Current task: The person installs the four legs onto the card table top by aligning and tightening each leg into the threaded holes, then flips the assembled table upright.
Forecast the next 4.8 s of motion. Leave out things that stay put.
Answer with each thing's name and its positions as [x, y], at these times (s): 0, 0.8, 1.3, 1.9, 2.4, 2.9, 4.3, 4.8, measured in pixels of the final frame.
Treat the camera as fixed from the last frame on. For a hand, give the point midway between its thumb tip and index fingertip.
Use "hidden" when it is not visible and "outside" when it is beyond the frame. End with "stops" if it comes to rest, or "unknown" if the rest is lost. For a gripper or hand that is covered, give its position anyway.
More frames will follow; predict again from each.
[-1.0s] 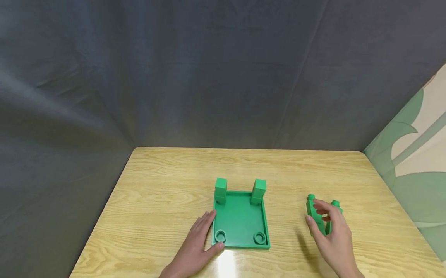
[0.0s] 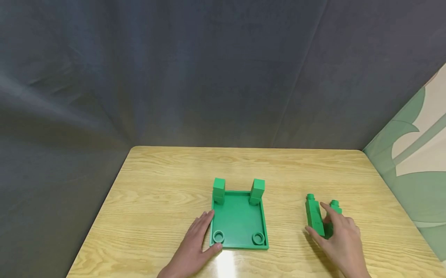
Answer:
green table leg: [314, 215] [313, 215] [308, 211] [310, 214] [311, 213] [289, 217] [227, 227] [223, 229]
right hand: [319, 217] [314, 221] [325, 214] [330, 214] [334, 214] [312, 213] [239, 218] [228, 220]

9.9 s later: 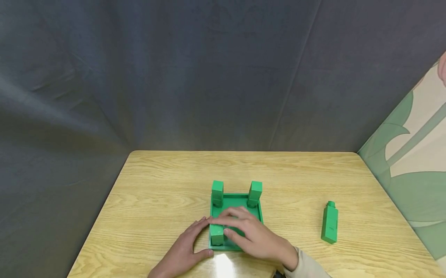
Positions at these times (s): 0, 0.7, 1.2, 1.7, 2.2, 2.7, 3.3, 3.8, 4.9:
right hand: [222, 226] [221, 228] [220, 228] [219, 228] [244, 225] [298, 218] [336, 216] [334, 221] [343, 222]

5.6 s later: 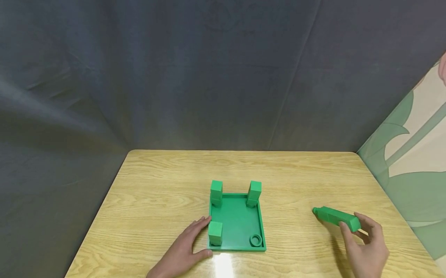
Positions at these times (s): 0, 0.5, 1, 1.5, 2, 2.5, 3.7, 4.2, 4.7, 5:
green table leg: [337, 218] [329, 219] [308, 217] [283, 226] [264, 234] stops
right hand: [356, 219] [345, 215] [322, 211] [293, 216] [273, 225] [266, 228] [272, 230] [274, 228] [270, 231] [275, 230]

